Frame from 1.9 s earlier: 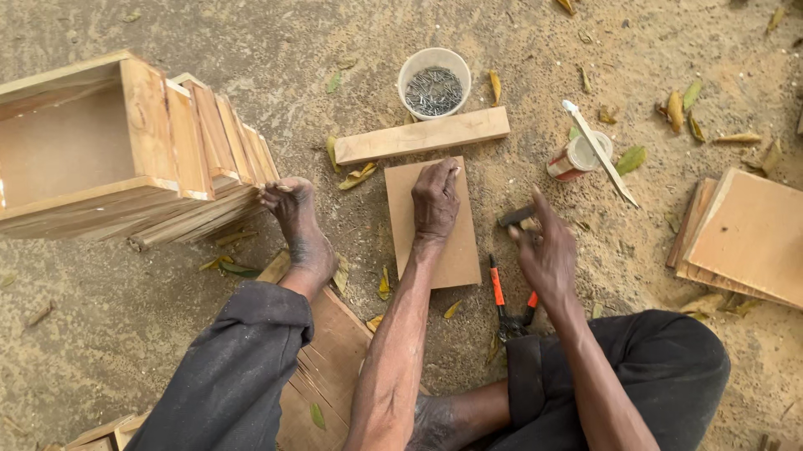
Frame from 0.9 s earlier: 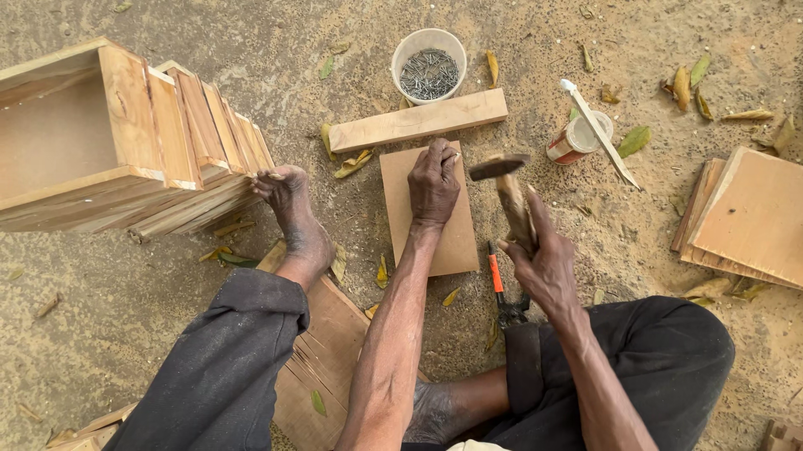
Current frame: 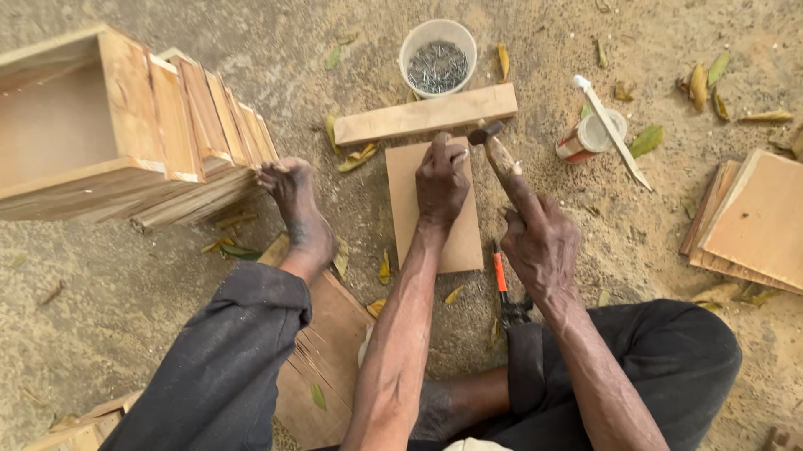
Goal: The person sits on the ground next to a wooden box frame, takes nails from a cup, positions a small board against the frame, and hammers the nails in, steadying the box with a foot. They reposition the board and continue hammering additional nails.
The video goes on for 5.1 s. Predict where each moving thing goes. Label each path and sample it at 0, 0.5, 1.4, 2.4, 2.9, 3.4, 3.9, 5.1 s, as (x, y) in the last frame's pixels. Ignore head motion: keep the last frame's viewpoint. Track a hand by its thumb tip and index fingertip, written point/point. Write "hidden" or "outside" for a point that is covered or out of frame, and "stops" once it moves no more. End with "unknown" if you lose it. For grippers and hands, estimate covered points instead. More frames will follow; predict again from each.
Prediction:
left hand: (459, 154)/(450, 134) (467, 168)/(448, 128) (476, 169)/(457, 132) (470, 171)/(454, 134) (475, 174)/(455, 136) (478, 168)/(454, 134) (482, 167)/(459, 132) (473, 168)/(452, 134)

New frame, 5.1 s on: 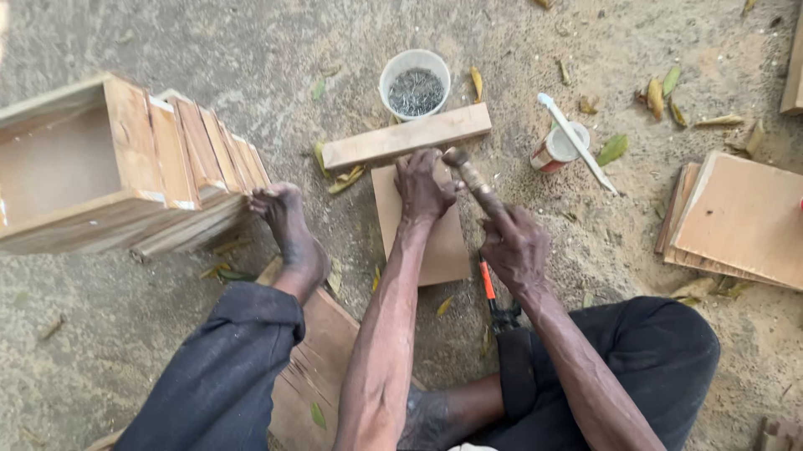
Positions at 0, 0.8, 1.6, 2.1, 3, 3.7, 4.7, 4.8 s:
wooden-handled hammer: (479, 189) (479, 188) (474, 184) (472, 183) (504, 221) stops
left hand: (458, 184)/(436, 153) (460, 182)/(438, 150) (460, 184)/(433, 137) (461, 189)/(424, 136) (402, 142)/(415, 132) (407, 92)/(419, 93) (390, 172)/(375, 158) (401, 193)/(396, 191)
right hand: (492, 223)/(480, 189) (490, 217)/(482, 188) (491, 217)/(481, 188) (490, 221)/(477, 189) (494, 253)/(505, 205) stops

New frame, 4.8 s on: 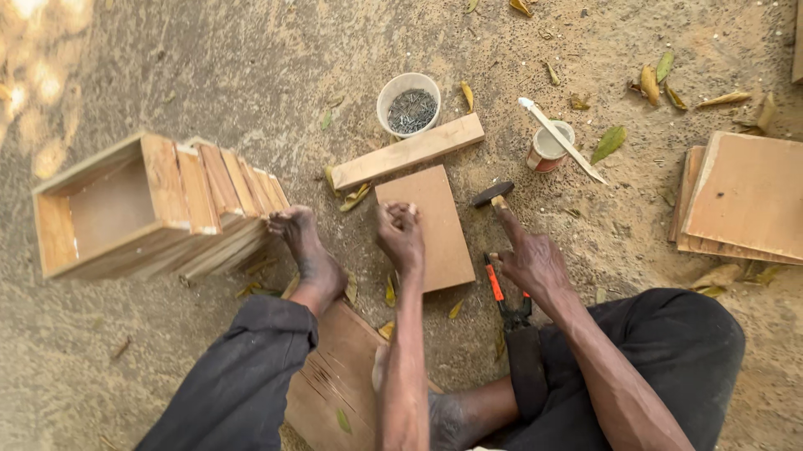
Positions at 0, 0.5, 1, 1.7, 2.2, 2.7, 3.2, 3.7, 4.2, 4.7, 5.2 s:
wooden-handled hammer: (507, 219) (514, 231) (514, 231) (517, 218) (483, 238) (488, 231) (493, 229) (487, 233) (489, 228) (483, 232) (484, 234)
left hand: (408, 205)/(403, 204) (446, 220)/(446, 215) (450, 216)/(445, 212) (454, 218)/(448, 212) (449, 219)/(446, 211) (454, 220)/(448, 213) (474, 232)/(446, 215) (467, 236)/(458, 213) (469, 240)/(457, 216) (470, 239)/(459, 213) (470, 240)/(452, 212)
right hand: (502, 256)/(505, 210) (468, 248)/(493, 195) (494, 230)/(520, 189) (512, 256)/(533, 218) (498, 272)/(497, 236) (499, 269)/(493, 238) (513, 267)/(503, 235) (502, 265)/(495, 233) (502, 261)/(496, 231) (503, 267)/(490, 236) (504, 270)/(490, 239)

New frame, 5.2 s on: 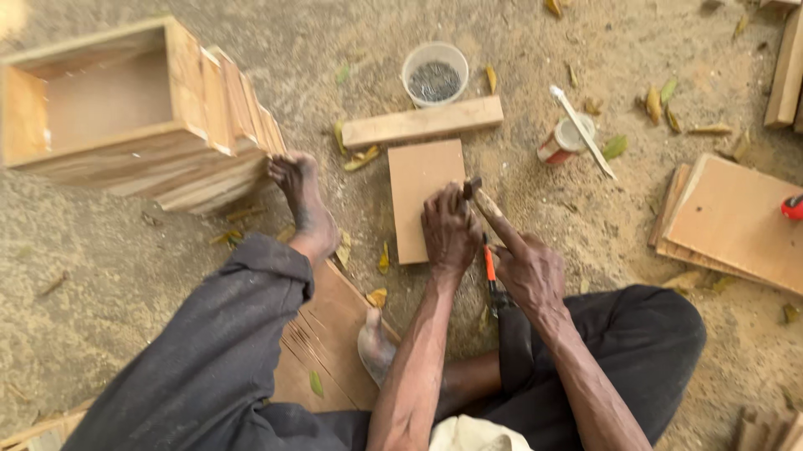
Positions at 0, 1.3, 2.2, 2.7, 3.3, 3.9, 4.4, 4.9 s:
wooden-handled hammer: (491, 212) (494, 208) (491, 211) (493, 212) (492, 211) (487, 213) (482, 216) (529, 218)
left hand: (469, 219)/(457, 189) (467, 219)/(449, 184) (468, 214)/(444, 177) (474, 216)/(444, 179) (476, 221)/(449, 180) (475, 211)/(444, 176) (477, 217)/(443, 179) (470, 204)/(439, 174)
right hand: (503, 250)/(496, 217) (507, 244)/(502, 211) (503, 248)/(499, 216) (506, 249)/(500, 217) (501, 248)/(498, 218) (502, 251)/(493, 217) (499, 249)/(493, 218) (520, 251)/(536, 213)

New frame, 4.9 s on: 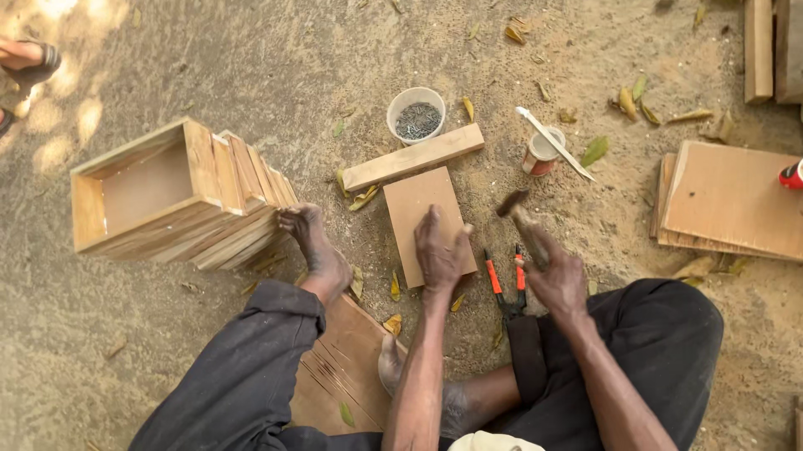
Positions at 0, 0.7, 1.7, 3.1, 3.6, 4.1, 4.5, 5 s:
wooden-handled hammer: (528, 231) (536, 251) stops
left hand: (469, 226)/(435, 203) (417, 214)/(392, 177) (385, 255)/(372, 257) (453, 236)/(441, 188) (405, 143)/(420, 132) (416, 122)/(422, 128) (414, 115)/(417, 116) (410, 116)/(412, 113)
right hand: (525, 263)/(535, 224) (453, 281)/(486, 226) (482, 254)/(500, 215) (488, 231)/(504, 197) (495, 245)/(492, 218) (487, 249)/(489, 219) stops

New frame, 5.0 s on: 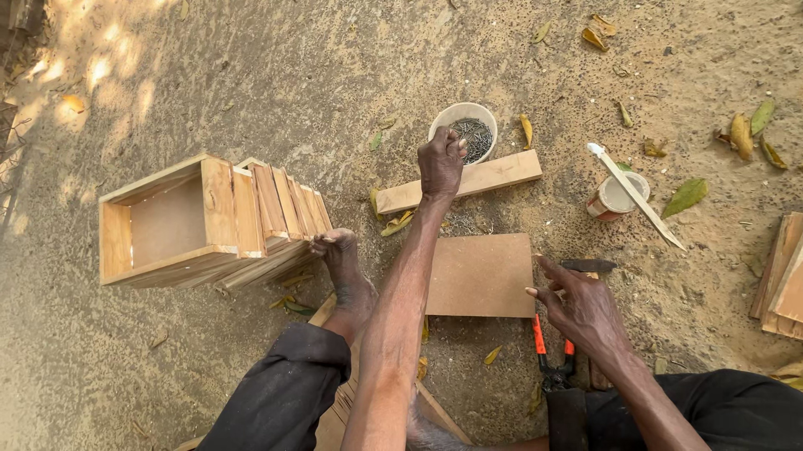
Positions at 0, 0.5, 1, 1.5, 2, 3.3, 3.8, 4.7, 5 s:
wooden-handled hammer: (593, 312) (593, 312) (593, 312) (593, 312) (593, 312) (593, 312) (593, 312) (602, 347) (583, 288)
left hand: (458, 131)/(461, 128) (452, 138)/(457, 129) (503, 242)/(503, 242) (514, 253)/(517, 246) (517, 246)/(512, 240) stops
right hand: (534, 291)/(543, 259) (534, 290)/(544, 254) (542, 263)/(556, 224) (546, 255)/(558, 218) (543, 258)/(555, 223) (538, 253)/(558, 218) (545, 254)/(567, 219) (592, 337)/(603, 317) (583, 312)/(604, 270)

